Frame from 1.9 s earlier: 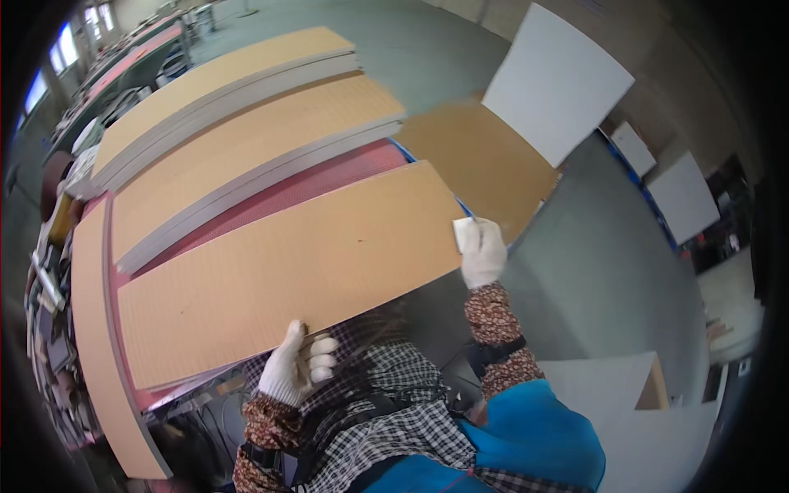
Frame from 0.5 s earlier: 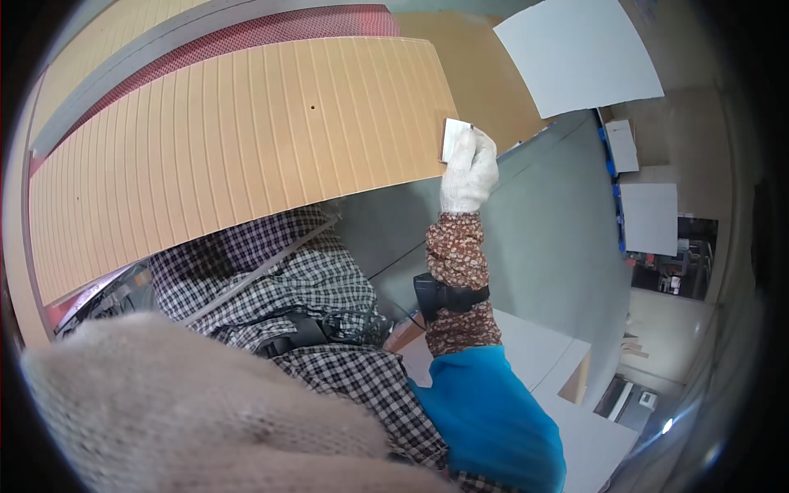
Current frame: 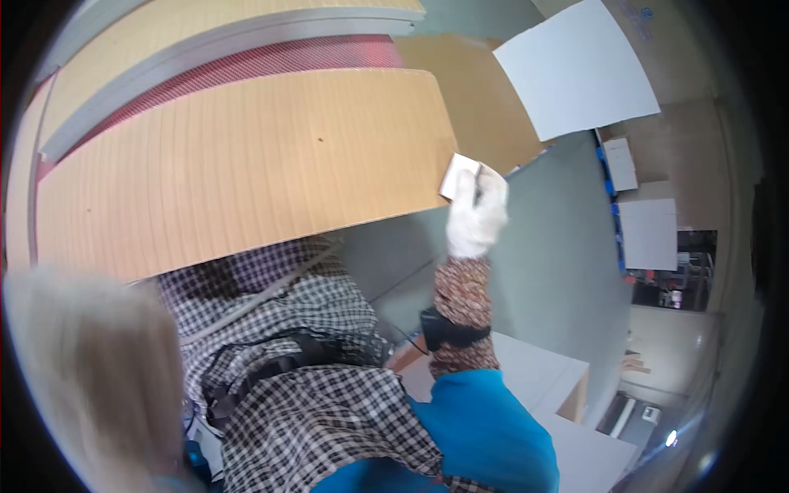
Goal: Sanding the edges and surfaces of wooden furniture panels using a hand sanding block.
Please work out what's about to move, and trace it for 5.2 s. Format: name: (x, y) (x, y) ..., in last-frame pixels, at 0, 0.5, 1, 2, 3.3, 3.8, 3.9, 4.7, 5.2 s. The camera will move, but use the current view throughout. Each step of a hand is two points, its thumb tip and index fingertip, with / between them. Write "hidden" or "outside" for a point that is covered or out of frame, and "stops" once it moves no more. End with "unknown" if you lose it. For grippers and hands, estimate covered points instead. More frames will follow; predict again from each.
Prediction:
small white sanding block: (460, 176) (450, 192) (444, 191) (471, 226) (446, 122) (468, 209) (464, 183) (464, 173) (463, 232)
left hand: (58, 354)/(138, 328) (142, 113)/(267, 120) (147, 76)/(256, 86) (248, 100)/(236, 97) (249, 104)/(245, 93) stops
right hand: (468, 173)/(471, 171) (449, 186)/(459, 205) (440, 184)/(455, 202) (468, 221)/(475, 237) (448, 114)/(454, 137) (467, 206)/(473, 219) (463, 178)/(471, 198) (463, 163)/(469, 183) (459, 229)/(469, 244)

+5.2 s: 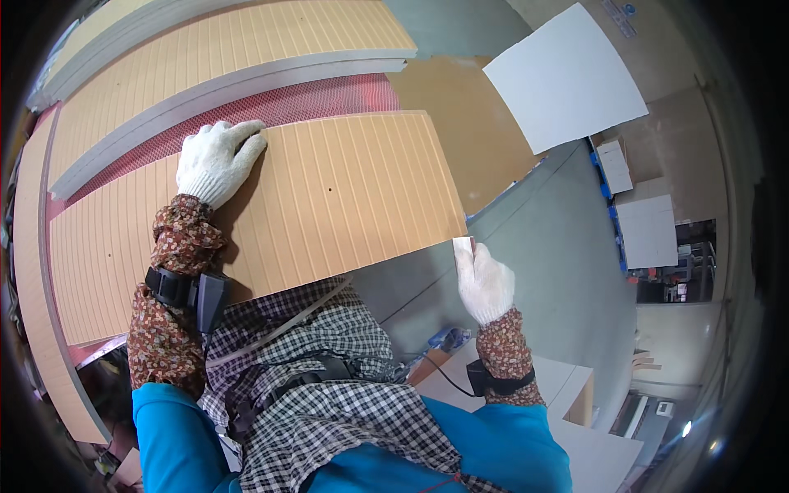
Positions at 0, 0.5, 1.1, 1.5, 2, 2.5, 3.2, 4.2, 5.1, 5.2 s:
small white sanding block: (464, 250) (465, 253) (439, 154) (428, 128) (462, 244) (423, 112) (459, 246) (416, 111) (430, 153) (427, 144)
right hand: (460, 248)/(470, 261) (462, 249)/(472, 265) (439, 144)/(447, 164) (429, 118)/(438, 136) (460, 239)/(468, 255) (421, 102)/(432, 120) (455, 243)/(466, 256) (412, 102)/(424, 117) (428, 146)/(439, 164) (426, 136)/(437, 155)

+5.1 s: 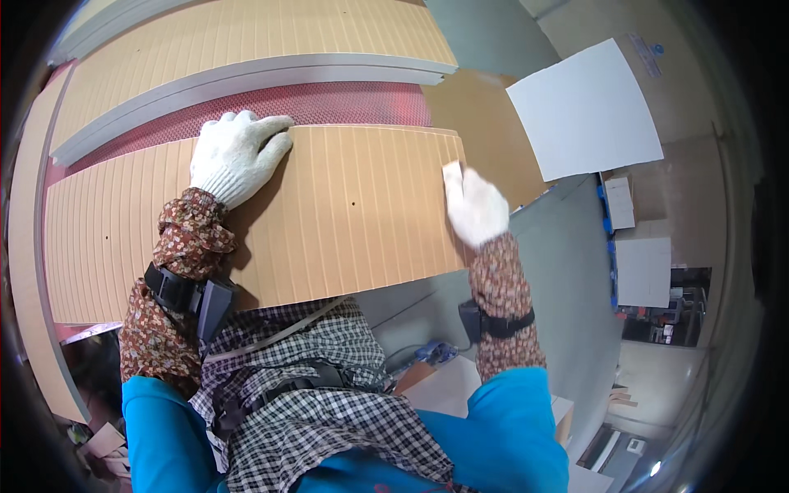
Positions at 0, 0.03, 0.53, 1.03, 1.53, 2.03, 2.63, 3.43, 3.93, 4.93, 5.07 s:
small white sanding block: (452, 175) (451, 165) (455, 171) (461, 275) (451, 233) (436, 125) (457, 274) (438, 132) (456, 273) (427, 124) (424, 129)
right hand: (453, 168)/(458, 187) (452, 158)/(458, 177) (456, 162)/(464, 180) (459, 277)/(463, 275) (450, 228)/(456, 239) (432, 115)/(441, 132) (453, 271)/(457, 277) (436, 124)/(442, 140) (452, 267)/(457, 278) (427, 116)/(436, 137) (421, 117)/(431, 135)

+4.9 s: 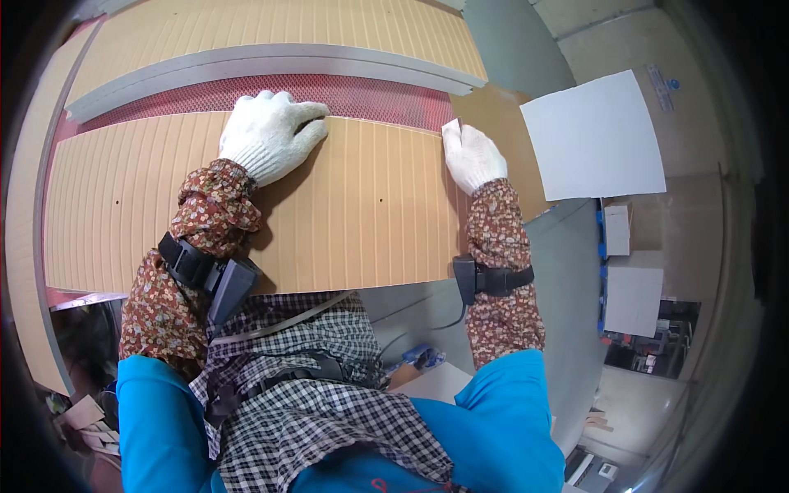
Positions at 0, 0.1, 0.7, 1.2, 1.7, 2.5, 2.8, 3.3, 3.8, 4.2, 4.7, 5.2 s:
small white sanding block: (451, 132) (448, 136) (455, 274) (450, 132) (457, 231) (447, 266) (446, 170) (446, 188) (446, 270) (444, 147) (448, 193) (440, 282)
right hand: (454, 124)/(457, 146) (448, 124)/(453, 143) (452, 276)/(453, 269) (452, 123)/(457, 144) (455, 226)/(459, 236) (442, 270)/(447, 264) (447, 162)/(451, 184) (446, 182)/(449, 203) (441, 273)/(443, 265) (443, 138)/(447, 161) (447, 185)/(450, 205) (434, 285)/(439, 288)

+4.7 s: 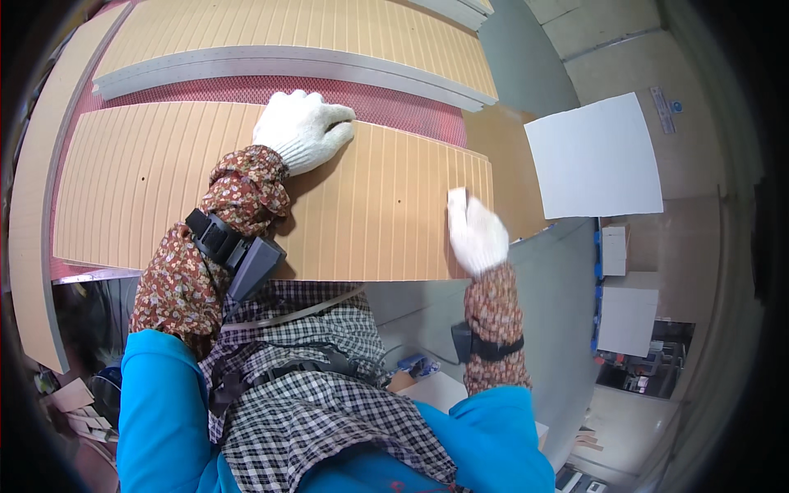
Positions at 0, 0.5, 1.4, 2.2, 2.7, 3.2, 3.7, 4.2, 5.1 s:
small white sanding block: (457, 201) (446, 284) (448, 156) (447, 219) (446, 144) (442, 276) (438, 247) (436, 133) (440, 217)
right hand: (458, 193)/(458, 213) (441, 285)/(444, 290) (448, 146)/(450, 165) (443, 215)/(447, 226) (446, 134)/(448, 154) (437, 278)/(441, 276) (434, 253)/(438, 242) (436, 120)/(441, 145) (434, 218)/(441, 222)

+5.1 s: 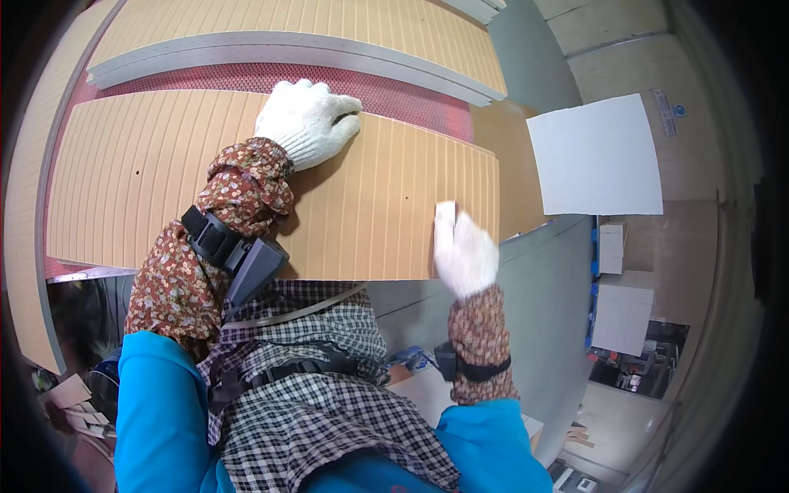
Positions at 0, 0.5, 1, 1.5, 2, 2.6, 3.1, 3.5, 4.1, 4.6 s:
small white sanding block: (445, 214) (446, 136) (437, 277) (433, 244) (438, 124) (433, 281) (442, 142) (442, 158) (424, 283) (430, 153)
right hand: (439, 215)/(446, 219) (444, 125)/(447, 147) (431, 282)/(436, 269) (429, 247)/(430, 240) (441, 112)/(444, 136) (428, 287)/(433, 270) (441, 131)/(443, 154) (440, 151)/(442, 172) (420, 288)/(427, 288) (430, 143)/(432, 166)

